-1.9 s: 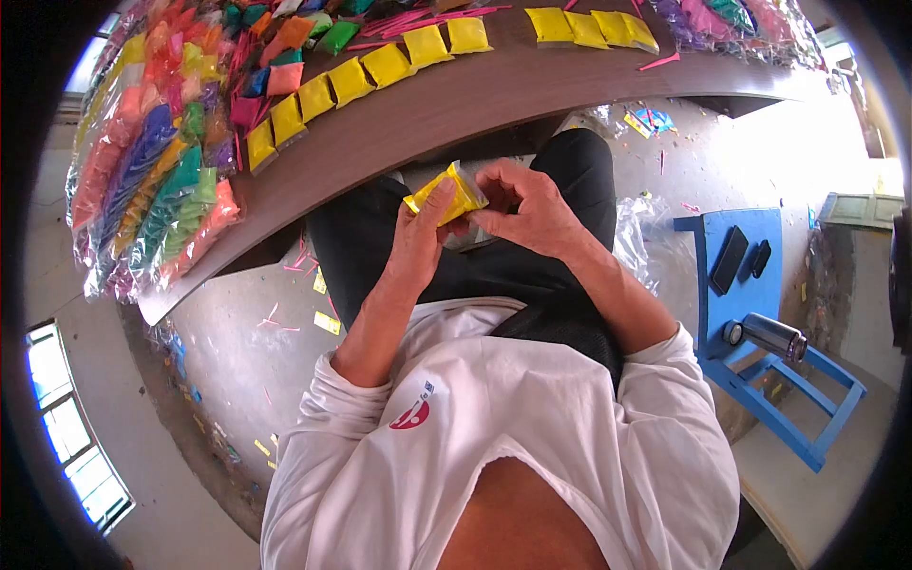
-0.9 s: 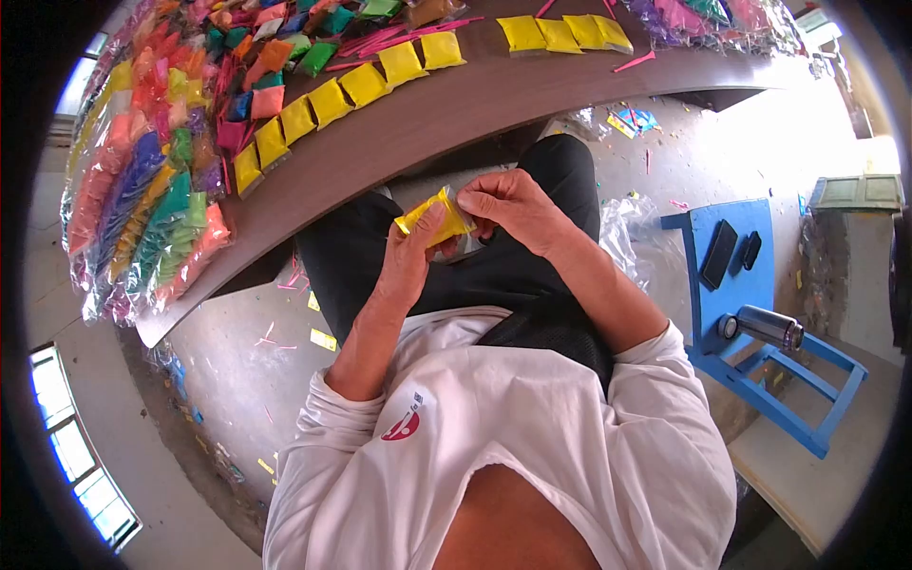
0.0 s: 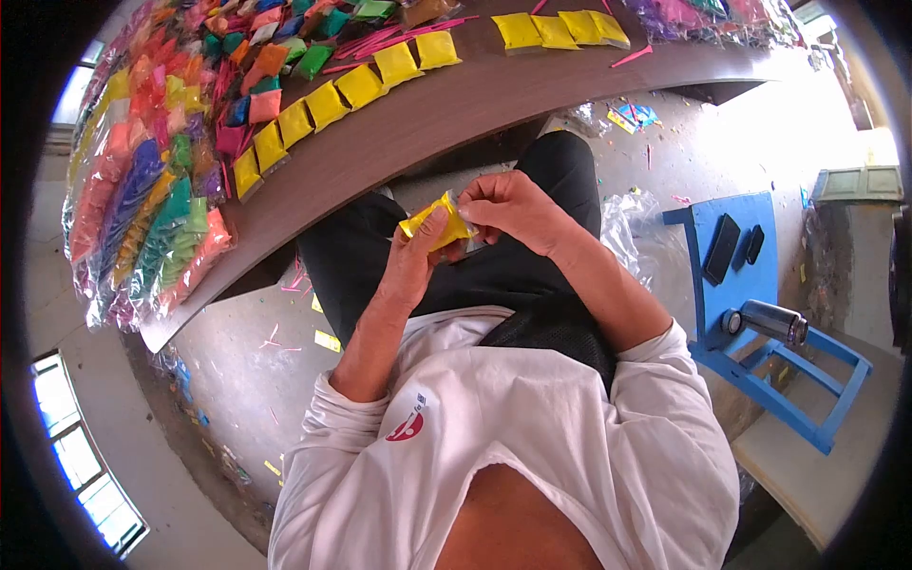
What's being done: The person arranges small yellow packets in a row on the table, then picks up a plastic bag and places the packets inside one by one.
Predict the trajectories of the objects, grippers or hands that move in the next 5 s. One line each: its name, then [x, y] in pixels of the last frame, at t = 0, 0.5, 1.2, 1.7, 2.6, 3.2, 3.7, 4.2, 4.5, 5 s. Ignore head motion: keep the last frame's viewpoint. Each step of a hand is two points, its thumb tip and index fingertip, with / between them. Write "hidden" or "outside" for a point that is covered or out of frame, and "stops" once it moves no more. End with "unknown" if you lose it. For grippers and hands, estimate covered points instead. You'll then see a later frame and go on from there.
small yellow packet: [436, 224] [433, 221] [395, 209] [436, 223] [476, 40] stops
small yellow packet: [436, 50] [436, 50] [436, 50] [436, 50] [436, 50] [436, 50] [436, 50] [430, 49] [430, 41] [416, 82]
small yellow packet: [359, 85] [359, 85] [359, 85] [359, 85] [359, 85] [359, 85] [359, 85] [359, 85] [359, 85] [342, 119]
left hand: [434, 209]/[457, 213] [443, 212]/[453, 225] [394, 200]/[413, 215] [433, 206]/[455, 225] [349, 157]/[370, 191] [370, 109]/[366, 135] [390, 120]/[378, 132] [388, 118]/[378, 130] [379, 114]/[372, 132] [373, 133]/[381, 158]
right hand: [461, 207]/[459, 215] [467, 226]/[473, 244] [549, 172]/[544, 177] [478, 217]/[476, 200] [494, 38]/[503, 45] [450, 43]/[458, 19] [430, 63]/[433, 32] [428, 64]/[430, 37] [439, 51]/[430, 34] [422, 109]/[413, 89]

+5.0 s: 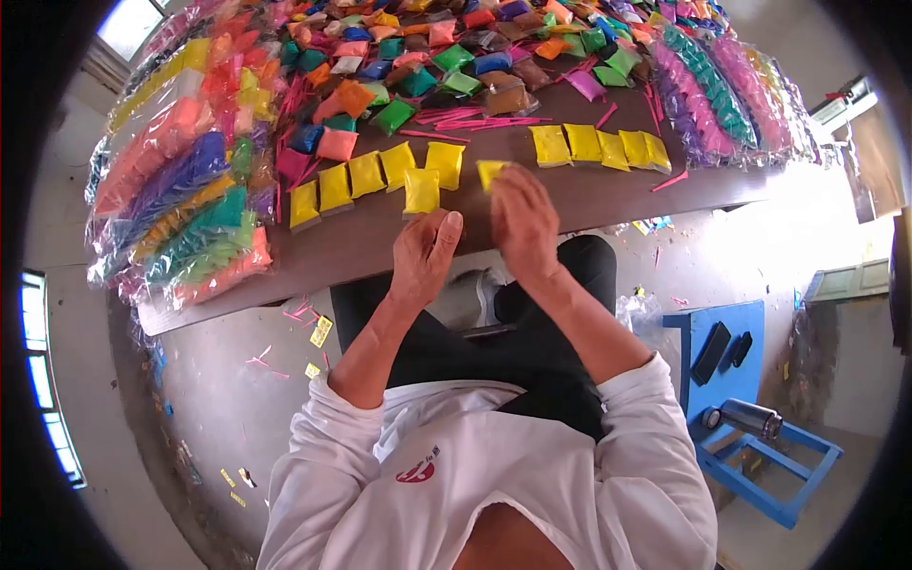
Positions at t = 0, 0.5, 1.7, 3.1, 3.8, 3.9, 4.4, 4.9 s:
small yellow packet: [493, 175] [455, 217] [442, 227] [456, 221] [471, 163] [462, 163] [468, 157] [468, 157]
small yellow packet: [422, 191] [421, 192] [442, 184] [507, 143] stops
left hand: [455, 219]/[450, 239] [449, 219]/[457, 224] [432, 228]/[445, 229] [449, 229]/[454, 231] [458, 238]/[449, 252] [459, 237]/[450, 252] [459, 240]/[451, 249] [466, 241]/[457, 251]
right hand: [498, 206]/[497, 187] [484, 230]/[487, 213] [447, 197]/[454, 168] [458, 213]/[450, 219] [464, 148]/[482, 138] [453, 152]/[470, 135] [468, 121]/[469, 107] [661, 163]/[669, 148]

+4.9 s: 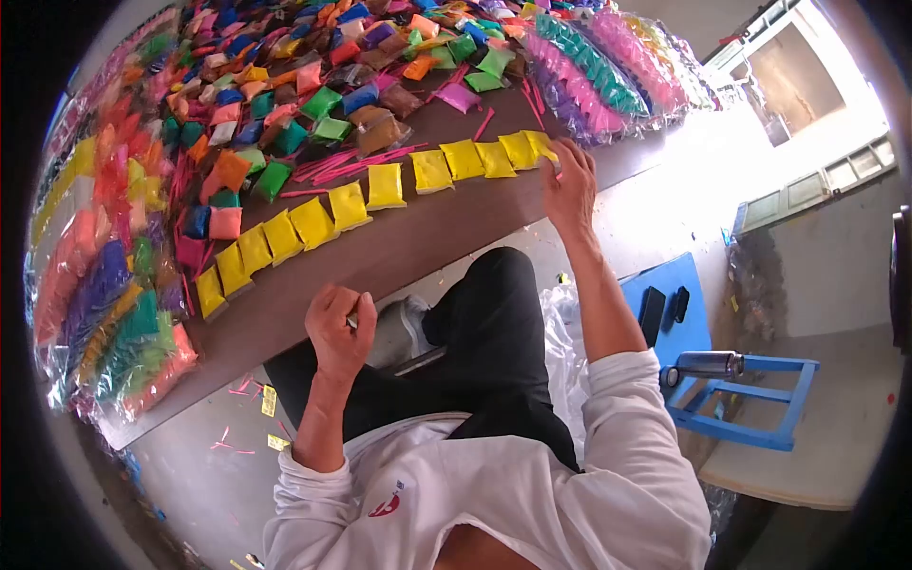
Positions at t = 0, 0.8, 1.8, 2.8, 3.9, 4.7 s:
left hand: [363, 297]/[357, 309] [364, 298]/[357, 311] [363, 305]/[354, 315] [369, 312]/[368, 315] [418, 287]/[413, 298] [517, 339]/[499, 348]
right hand: [547, 160]/[552, 143] [464, 169]/[458, 142] [318, 237]/[301, 210] [415, 313]/[423, 309] [587, 358]/[595, 350] [568, 378]/[582, 383]

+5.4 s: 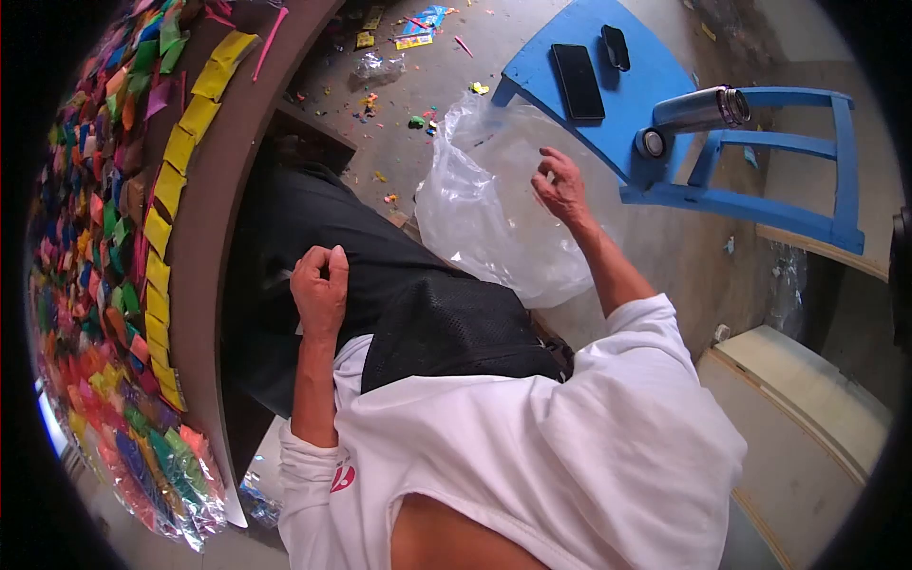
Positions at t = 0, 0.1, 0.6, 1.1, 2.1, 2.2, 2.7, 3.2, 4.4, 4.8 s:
clear plastic bag: hidden [539, 191] [527, 132] [267, 229] [248, 328] [236, 331] [234, 336] [247, 345] [283, 290] [284, 326]
left hand: [339, 248]/[331, 270] [336, 251]/[330, 273] [301, 281]/[309, 299] [237, 344]/[287, 339] [250, 368]/[270, 334] [234, 375]/[258, 346] [232, 391]/[247, 375] [236, 373]/[257, 365] [264, 346]/[272, 341] [268, 354]/[279, 350]
right hand: [538, 172]/[541, 169] [550, 161]/[556, 161] [579, 64]/[581, 62] [296, 112]/[267, 118] [217, 264]/[212, 261] [216, 277]/[207, 264] [235, 243]/[226, 232] [249, 291]/[238, 285] [240, 302]/[197, 304] [255, 308]/[243, 298]

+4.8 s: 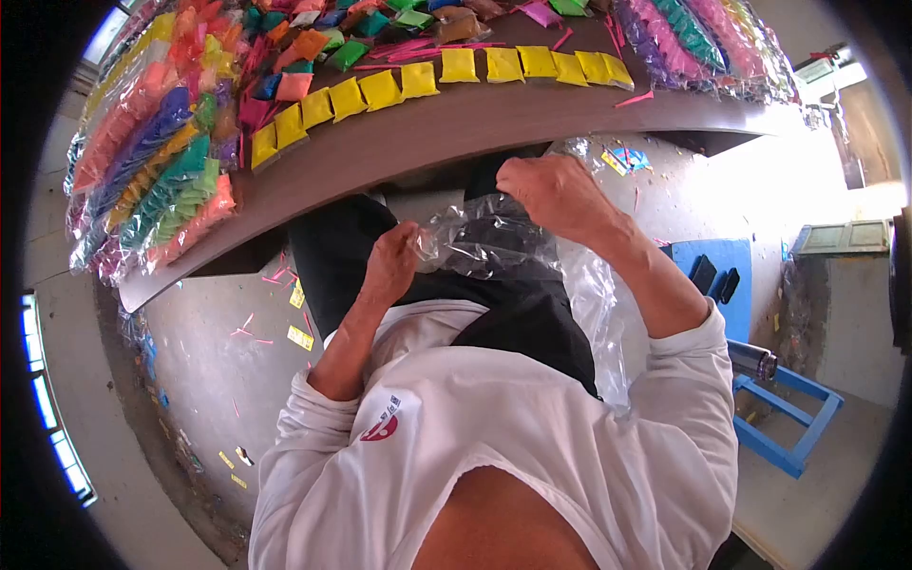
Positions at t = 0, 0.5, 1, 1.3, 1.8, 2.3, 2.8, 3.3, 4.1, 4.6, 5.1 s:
clear plastic bag: [484, 237] [479, 231] [490, 217] [483, 229] [482, 236] [480, 234] [489, 240] [488, 250] [476, 228] [485, 216] [466, 216]
left hand: [419, 234]/[420, 242] [415, 232]/[421, 248] [428, 233]/[430, 247] [416, 231]/[420, 244] [427, 239]/[420, 243] [412, 235]/[412, 242] [419, 241]/[419, 252] [434, 235]/[423, 242] [419, 226]/[416, 243] [419, 232]/[409, 243] [394, 229]/[396, 235]
right hand: [513, 205]/[509, 189] [501, 205]/[497, 197] [529, 179]/[534, 187] [524, 198]/[523, 194] [509, 195]/[502, 186] [534, 181]/[538, 187] [531, 206]/[523, 179] [459, 214]/[469, 205] [473, 266]/[476, 232] [451, 281]/[443, 268] [486, 285]/[485, 266]

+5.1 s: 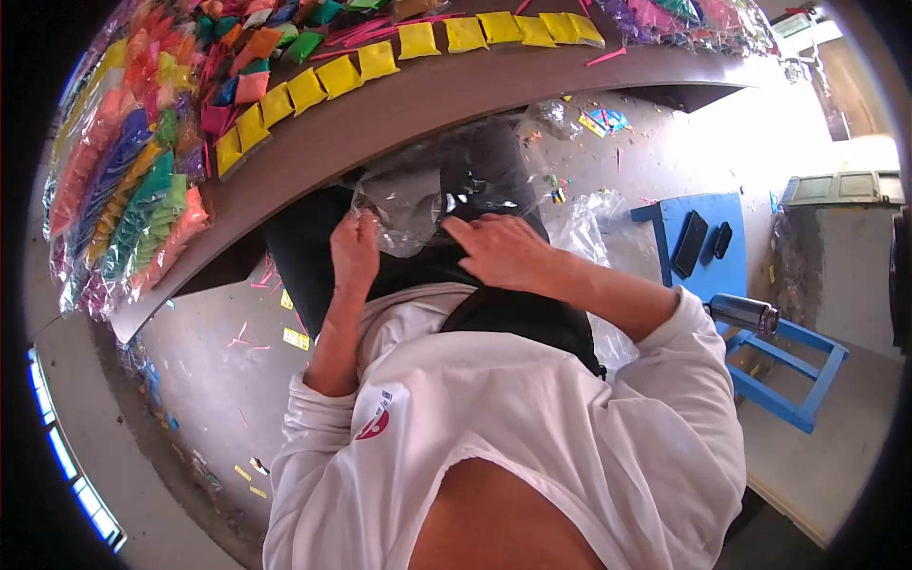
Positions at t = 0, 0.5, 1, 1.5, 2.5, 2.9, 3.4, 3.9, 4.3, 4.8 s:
clear plastic bag: [442, 192] [459, 190] [473, 184] [474, 168] [475, 194] [472, 167] [460, 188] [468, 209] stops
left hand: [369, 215]/[372, 221] [400, 201]/[399, 213] [407, 196]/[404, 209] [402, 211]/[400, 212] [401, 200]/[408, 216] [395, 206]/[395, 215] [387, 206]/[392, 224] [395, 218]/[400, 231] stops
right hand: [469, 262]/[466, 242] [493, 245]/[486, 197] [453, 247]/[440, 220] [423, 234]/[417, 227] [526, 244]/[524, 211] [422, 240]/[428, 235] [545, 215]/[539, 212] [593, 41]/[581, 15] [601, 36]/[588, 13] [601, 42]/[591, 20]

